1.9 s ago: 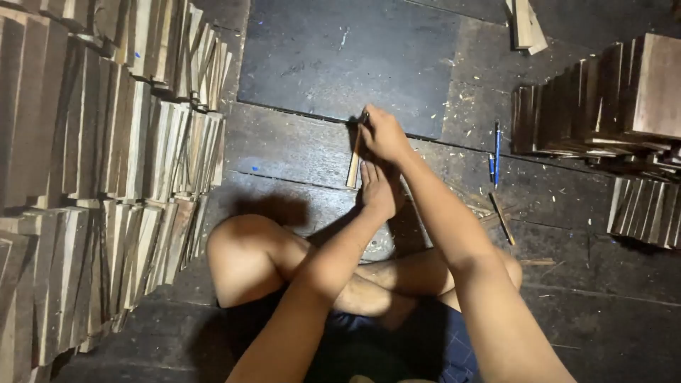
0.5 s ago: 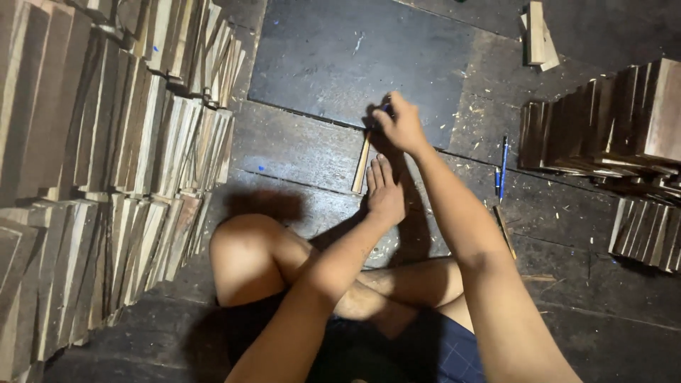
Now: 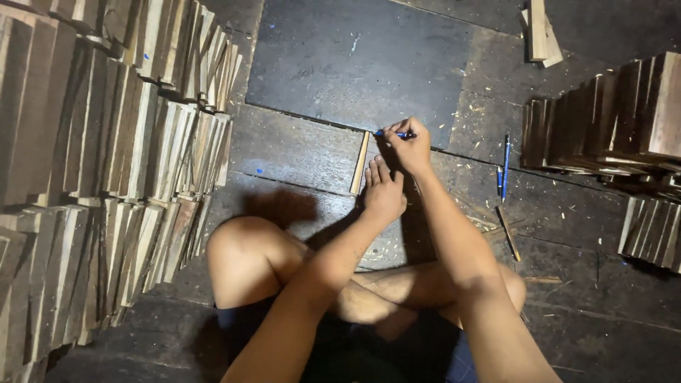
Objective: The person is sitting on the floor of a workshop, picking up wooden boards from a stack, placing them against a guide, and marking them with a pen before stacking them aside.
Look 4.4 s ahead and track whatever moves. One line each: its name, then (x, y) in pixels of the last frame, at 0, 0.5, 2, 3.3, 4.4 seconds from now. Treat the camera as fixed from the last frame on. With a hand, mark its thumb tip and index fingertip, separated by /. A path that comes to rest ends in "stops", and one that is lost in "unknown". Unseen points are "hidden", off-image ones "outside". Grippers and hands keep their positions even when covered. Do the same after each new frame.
blue pen: (395, 134) (397, 138) (403, 134) (379, 121) (380, 116)
right hand: (387, 131)/(400, 134) (390, 135)/(401, 138) (396, 134)/(405, 132) (385, 133)/(378, 126) (371, 129)/(375, 124)

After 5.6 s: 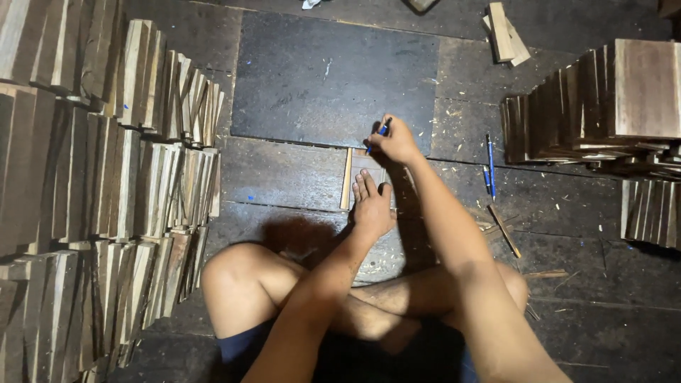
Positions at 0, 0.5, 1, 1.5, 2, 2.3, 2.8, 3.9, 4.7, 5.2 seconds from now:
blue pen: (379, 134) (352, 135) (354, 136) (360, 133) (354, 130) (371, 132) (401, 145) (430, 212) stops
orange-brown wooden board with dark streak: (364, 180) (365, 178) (365, 179) (365, 179) (364, 179) (364, 179) (364, 180) (366, 185) (392, 257) (386, 279)
clear plastic template: (366, 181) (367, 179) (367, 180) (367, 180) (366, 180) (365, 181) (364, 182) (323, 179) stops
right hand: (370, 139)/(380, 134) (357, 154)/(351, 140) (358, 150)/(352, 143) (359, 146)/(356, 138) (346, 143)/(352, 136) (357, 138)/(367, 134) (393, 140)/(403, 144) (375, 210)/(389, 192) (410, 288)/(424, 257) (425, 305)/(422, 292)

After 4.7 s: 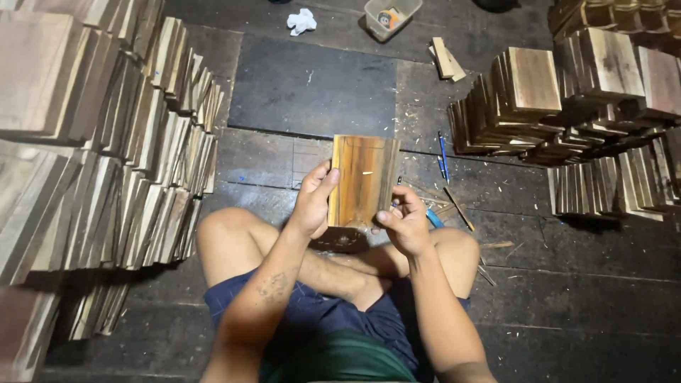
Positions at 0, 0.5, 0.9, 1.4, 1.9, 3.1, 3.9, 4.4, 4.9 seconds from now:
orange-brown wooden board with dark streak: (363, 182) (359, 201) (357, 211) (345, 206) (315, 230) (32, 322) (3, 329) hidden hidden
left hand: (341, 168)/(348, 156) (323, 191)/(332, 180) (335, 208)/(339, 188) (330, 212)/(318, 183) (327, 276)/(308, 207) (80, 321)/outside (57, 314)/outside (46, 281)/(27, 303) (171, 311)/(190, 292)
right hand: (378, 217)/(388, 191) (389, 220)/(388, 213) (384, 230)/(385, 221) (369, 235)/(380, 220) (337, 259)/(335, 238) (344, 235)/(344, 228) (340, 229)/(343, 223) (410, 186)/(416, 179) (515, 90)/(566, 80)

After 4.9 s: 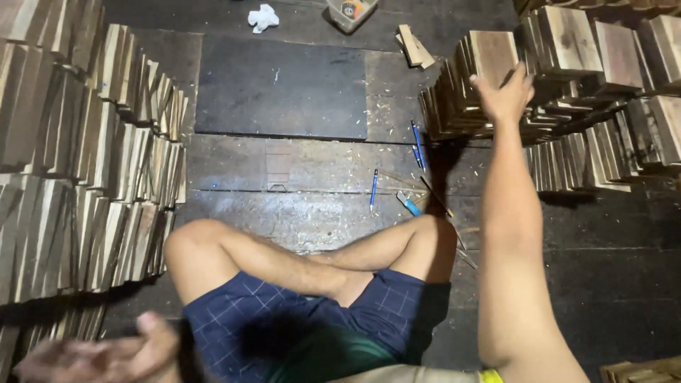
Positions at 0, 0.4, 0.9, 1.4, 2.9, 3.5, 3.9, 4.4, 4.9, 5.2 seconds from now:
blue pen: (373, 188) (373, 188) hidden hidden (326, 185) (321, 180) (321, 180) (360, 170) (349, 161) (343, 149)
reddish wooden board with yellow edge: (495, 59) (485, 74) (320, 166) (313, 167) (302, 151) stops
clear plastic template: (278, 166) (278, 166) (278, 166) (278, 166) (312, 165) (313, 165) (314, 165) (311, 170) stops
left hand: (127, 339)/(143, 318) (223, 243)/(180, 231) (343, 165)/(335, 119) (317, 182)/(304, 180) (319, 178)/(307, 161) (311, 186)/(309, 162) (311, 183)/(308, 163) (313, 182)/(306, 155) (312, 181)/(312, 157) (317, 177)/(313, 159)
right hand: (474, 77)/(523, 63) (527, 100)/(477, 87) (423, 157)/(361, 177) (356, 176)/(365, 163) (315, 198)/(322, 178) (317, 189)/(321, 178) (316, 191)/(321, 178) (356, 170)/(352, 175) (339, 160)/(343, 158) (332, 148)/(337, 148)

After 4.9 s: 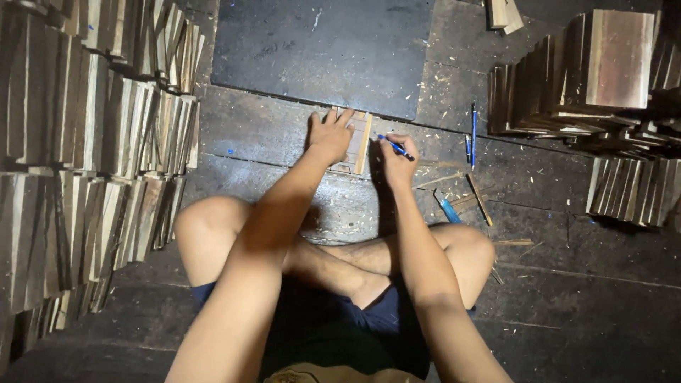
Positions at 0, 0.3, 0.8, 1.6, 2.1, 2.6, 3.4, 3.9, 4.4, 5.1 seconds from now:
blue pen: (396, 147) (391, 130) (379, 137) (386, 150) (381, 155) (384, 140) (387, 148) (385, 148) (380, 151) (390, 115)
right hand: (382, 140)/(388, 139) (377, 123)/(383, 124) (371, 133)/(378, 135) (371, 154)/(374, 152) (366, 157)/(375, 157) (371, 140)/(379, 144) (370, 149)/(379, 149) (367, 151)/(375, 154) (365, 155)/(371, 157) (376, 116)/(382, 121)

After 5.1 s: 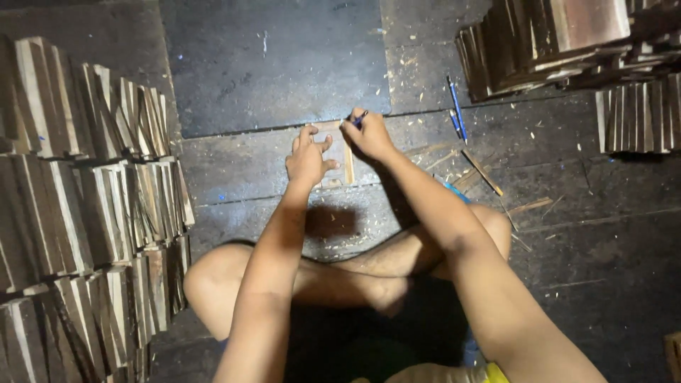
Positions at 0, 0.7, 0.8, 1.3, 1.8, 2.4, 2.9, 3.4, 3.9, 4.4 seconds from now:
blue pen: (359, 119) (358, 149) (359, 168) (358, 161) (356, 135) (345, 195) (339, 194) stops
left hand: (336, 165)/(332, 142) (333, 166)/(330, 144) (335, 164)/(330, 142) (334, 164)/(330, 142) (334, 165)/(330, 141) (332, 166)/(311, 124) (331, 164)/(306, 123) (332, 166)/(313, 127) (331, 166)/(316, 129) (329, 166)/(324, 142)
right hand: (345, 125)/(352, 128) (344, 152)/(352, 156) (343, 171)/(352, 174) (344, 165)/(352, 168) (344, 135)/(352, 140) (333, 193)/(339, 192) (326, 188)/(334, 191) stops

